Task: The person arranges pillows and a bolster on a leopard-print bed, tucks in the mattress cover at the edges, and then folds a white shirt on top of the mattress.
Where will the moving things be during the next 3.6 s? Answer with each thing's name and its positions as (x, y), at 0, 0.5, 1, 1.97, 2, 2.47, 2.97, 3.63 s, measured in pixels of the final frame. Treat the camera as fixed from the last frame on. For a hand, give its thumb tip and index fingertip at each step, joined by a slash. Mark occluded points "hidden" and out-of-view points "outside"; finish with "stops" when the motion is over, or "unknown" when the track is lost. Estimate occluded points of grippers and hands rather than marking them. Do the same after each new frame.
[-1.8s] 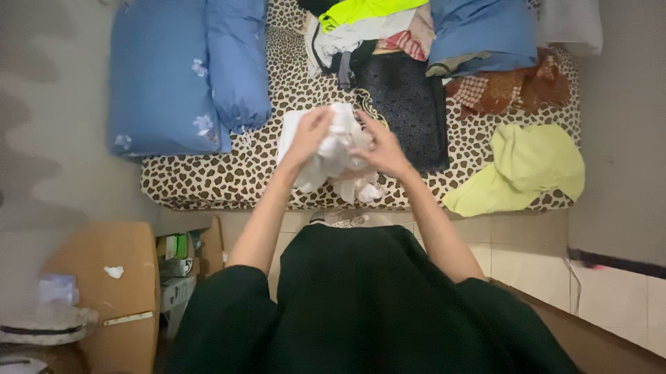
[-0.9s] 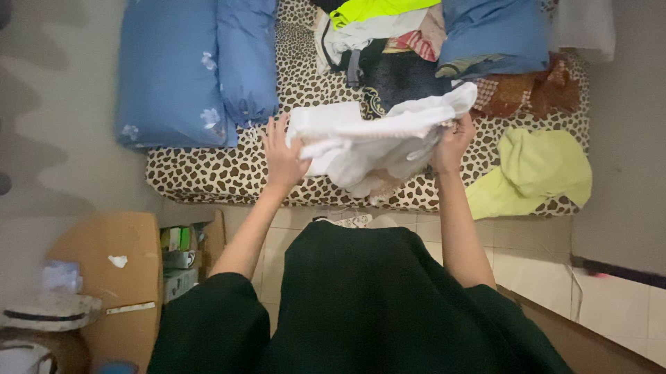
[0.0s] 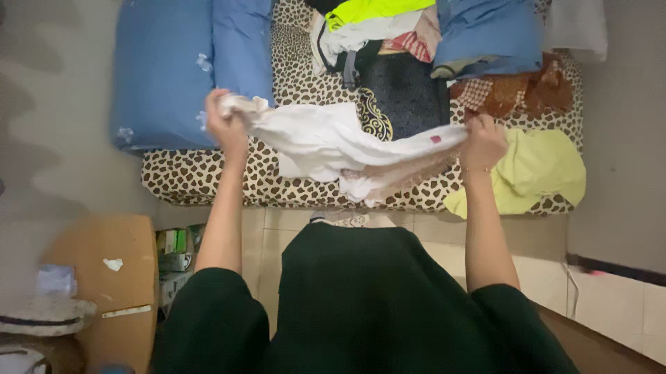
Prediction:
white garment with beige lace trim: (349, 151) (370, 158) (366, 167) (374, 143) (376, 143) (350, 137) (329, 139) (333, 137)
left hand: (239, 108)/(235, 92) (330, 134)/(339, 132) (375, 141)/(383, 118) (382, 137)/(382, 114) (383, 137)/(382, 113) (342, 107)/(339, 83) (292, 82)/(286, 62) (210, 94)/(197, 82)
right hand: (470, 126)/(468, 122) (438, 118)/(452, 110) (383, 138)/(382, 131) (359, 151)/(374, 131) (358, 149)/(378, 129) (347, 169)/(356, 155) (322, 193)/(328, 186) (451, 139)/(450, 134)

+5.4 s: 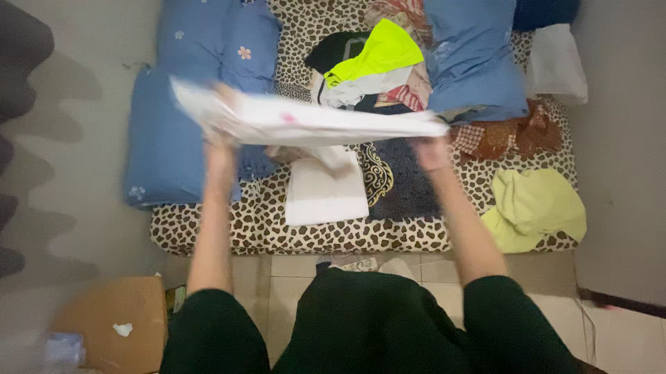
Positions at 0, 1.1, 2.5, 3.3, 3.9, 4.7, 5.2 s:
white garment with beige lace trim: (312, 125) (406, 197) (393, 192) (402, 193) (390, 211) (417, 190) (405, 202)
left hand: (212, 136)/(217, 120) (375, 241)/(382, 233) (384, 213)/(390, 201) (347, 209)/(359, 193) (375, 218)/(371, 204) (372, 160)/(374, 152) (354, 147)/(360, 149)
right hand: (433, 120)/(424, 116) (482, 181)/(486, 179) (413, 224)/(415, 209) (471, 198)/(475, 193) (423, 201)/(416, 195) (527, 171)/(505, 165) (488, 184)/(480, 182)

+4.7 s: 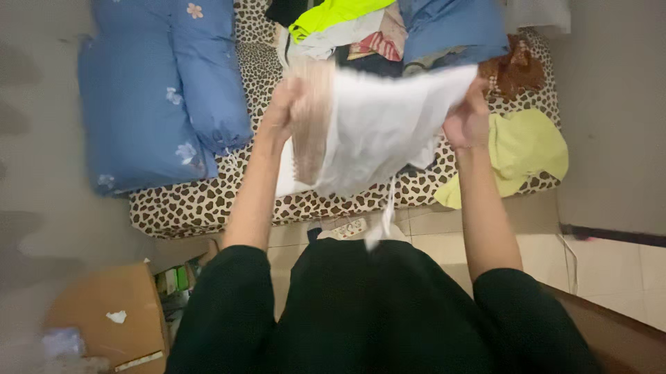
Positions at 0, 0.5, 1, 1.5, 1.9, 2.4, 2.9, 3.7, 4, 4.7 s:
white garment with beige lace trim: (369, 125) (362, 141) (371, 133) (362, 142) (378, 142) (384, 138) (405, 130) (409, 133) (386, 141) (387, 135)
left hand: (319, 98)/(323, 90) (303, 87)/(310, 90) (310, 91)/(319, 92) (304, 103)/(303, 98) (354, 130)/(346, 120) (332, 127)/(317, 98) (378, 120)/(382, 113) (369, 75)/(386, 75) (376, 85)/(391, 87) (367, 137)/(361, 103)
right hand: (476, 88)/(455, 85) (442, 110)/(435, 110) (466, 90)/(450, 94) (426, 102)/(420, 115) (410, 115)/(403, 125) (466, 94)/(451, 92) (473, 102)/(439, 94) (467, 109)/(439, 89) (387, 118)/(380, 107) (413, 112)/(404, 106)

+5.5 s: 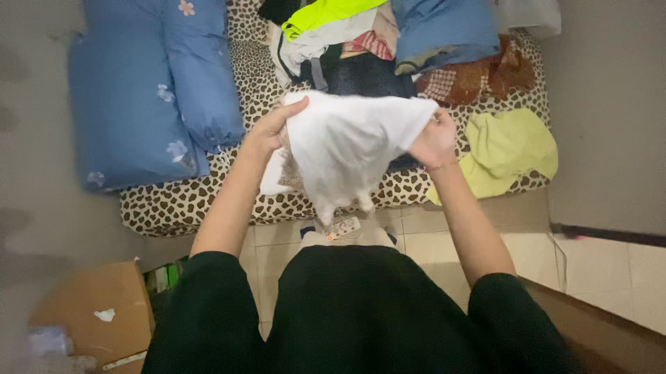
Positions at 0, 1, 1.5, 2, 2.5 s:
white garment with beige lace trim: (349, 143) (299, 50) (319, 142) (319, 118) (322, 119)
left hand: (308, 108)/(317, 102) (264, 97)/(265, 82) (297, 194)/(297, 181) (314, 161)/(312, 138) (304, 154)/(306, 147)
right hand: (430, 105)/(399, 99) (372, 68)/(364, 65) (370, 175)/(366, 170) (356, 156)/(351, 136) (360, 134)/(353, 126)

